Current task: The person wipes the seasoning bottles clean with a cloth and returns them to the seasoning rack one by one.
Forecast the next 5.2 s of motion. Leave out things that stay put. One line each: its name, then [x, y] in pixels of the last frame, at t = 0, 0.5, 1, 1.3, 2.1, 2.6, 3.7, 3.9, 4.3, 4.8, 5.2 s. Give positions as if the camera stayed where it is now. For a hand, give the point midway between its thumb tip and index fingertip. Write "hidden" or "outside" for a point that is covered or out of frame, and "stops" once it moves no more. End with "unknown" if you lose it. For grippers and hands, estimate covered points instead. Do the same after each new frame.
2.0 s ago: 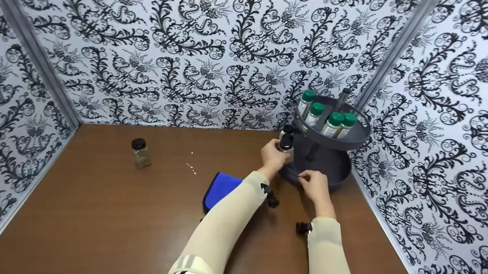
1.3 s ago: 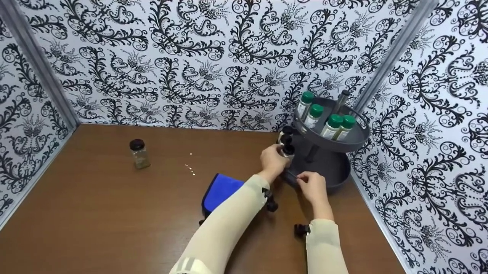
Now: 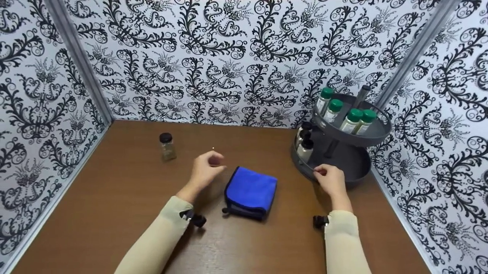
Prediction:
black-capped bottle of brown-green seasoning: [168, 147] [168, 147] [168, 147] [167, 146] [167, 146] [173, 145] [243, 172] [241, 173] [237, 176] [237, 174] [241, 175]
blue cloth with black trim: [250, 193] [250, 193] [250, 193] [244, 189] [241, 187] [242, 188] [246, 156] [243, 155] [231, 157] [231, 164] [232, 164]
left hand: [226, 165] [195, 150] [167, 146] [165, 148] [169, 147] [178, 148] [246, 176] [244, 176] stops
right hand: [317, 173] [308, 162] [279, 173] [271, 182] [268, 188] [269, 183] [268, 170] [263, 172] [258, 175] stops

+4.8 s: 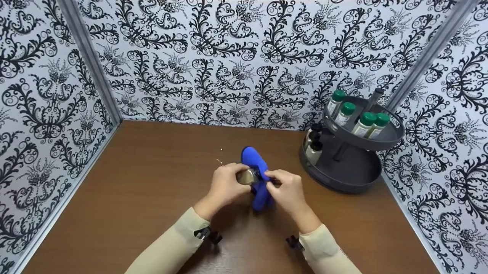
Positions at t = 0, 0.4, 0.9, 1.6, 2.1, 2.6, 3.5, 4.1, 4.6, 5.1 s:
black-capped bottle of brown-green seasoning: [248, 177] [252, 178] [249, 177] [251, 180] [251, 176] [251, 180] [250, 178] [250, 181] [259, 170] [263, 157]
blue cloth with black trim: [259, 172] [263, 172] [261, 171] [261, 175] [263, 191] [260, 173] [259, 171] [259, 169] [267, 177] [261, 193]
left hand: [252, 181] [254, 181] [252, 180] [253, 183] [252, 179] [252, 183] [253, 181] [253, 182] [260, 175] [266, 160]
right hand: [269, 179] [270, 176] [267, 178] [269, 179] [271, 180] [268, 180] [269, 181] [266, 181] [278, 171] [272, 178]

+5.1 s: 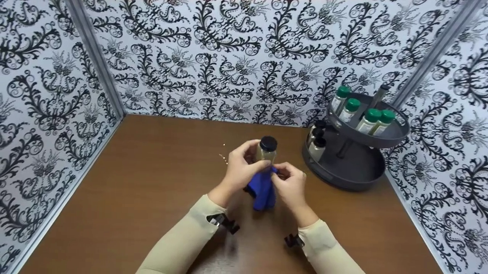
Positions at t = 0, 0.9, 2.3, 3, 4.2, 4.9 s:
black-capped bottle of brown-green seasoning: [265, 152] [261, 161] [260, 162] [261, 163] [263, 166] [265, 165]
blue cloth with black trim: [262, 188] [262, 187] [260, 191] [265, 187] [272, 176] [274, 172]
left hand: [269, 155] [263, 165] [262, 164] [264, 166] [265, 168] [268, 170]

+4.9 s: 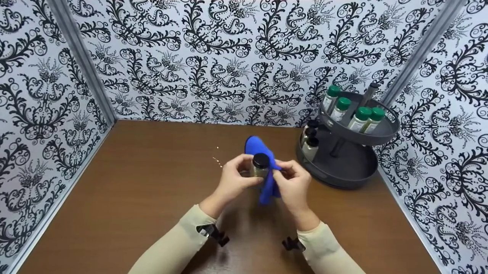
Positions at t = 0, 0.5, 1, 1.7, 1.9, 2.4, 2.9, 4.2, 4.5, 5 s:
black-capped bottle of brown-green seasoning: [259, 167] [258, 167] [259, 166] [255, 162] [258, 164] [258, 167] [259, 168] [247, 167] [246, 169] [244, 171]
blue cloth with black trim: [268, 174] [265, 184] [266, 184] [258, 193] [261, 192] [265, 182] [267, 180] [279, 167] [291, 162] [288, 163]
left hand: [262, 171] [260, 171] [262, 169] [258, 165] [261, 167] [261, 170] [262, 172] [249, 170] [247, 173] [245, 175]
right hand: [276, 169] [272, 173] [274, 171] [267, 175] [270, 173] [273, 170] [275, 169] [295, 158] [307, 154] [305, 154]

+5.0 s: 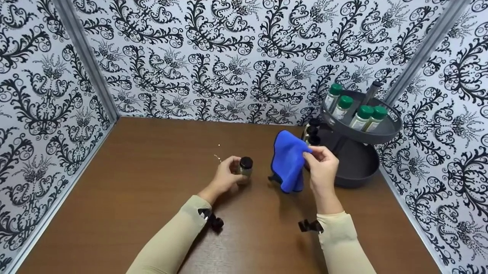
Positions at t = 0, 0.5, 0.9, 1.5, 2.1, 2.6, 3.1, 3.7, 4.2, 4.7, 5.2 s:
black-capped bottle of brown-green seasoning: [245, 169] [243, 169] [243, 167] [243, 170] [249, 167] [260, 170] [255, 164] [258, 167] [257, 164] [257, 162] [259, 167]
blue cloth with black trim: [289, 161] [286, 162] [284, 163] [281, 166] [276, 168] [269, 167] [263, 176] [267, 179] [263, 181] [260, 189] [268, 173]
left hand: [246, 172] [245, 168] [248, 169] [243, 171] [254, 172] [263, 176] [261, 168] [263, 171] [262, 168] [262, 166] [265, 172]
right hand: [307, 152] [305, 153] [303, 154] [297, 156] [290, 158] [278, 164] [270, 169] [274, 167] [270, 169] [270, 171] [277, 165]

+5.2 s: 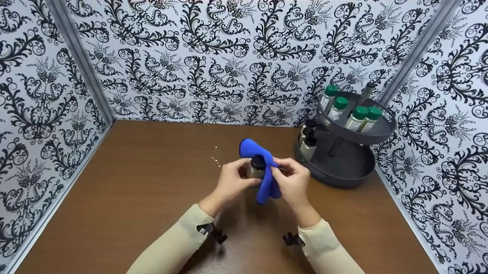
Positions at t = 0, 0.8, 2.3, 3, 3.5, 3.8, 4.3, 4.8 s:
black-capped bottle of brown-green seasoning: [256, 169] [251, 161] [255, 166] [250, 162] [252, 165] [258, 168] [250, 164] [256, 168]
blue cloth with black trim: [265, 174] [254, 192] [262, 189] [257, 188] [257, 189] [267, 170] [256, 189] [266, 175]
left hand: [262, 173] [257, 165] [261, 170] [257, 167] [258, 169] [263, 173] [257, 167] [261, 172]
right hand: [273, 166] [264, 174] [269, 169] [265, 172] [266, 170] [276, 165] [265, 173] [273, 167]

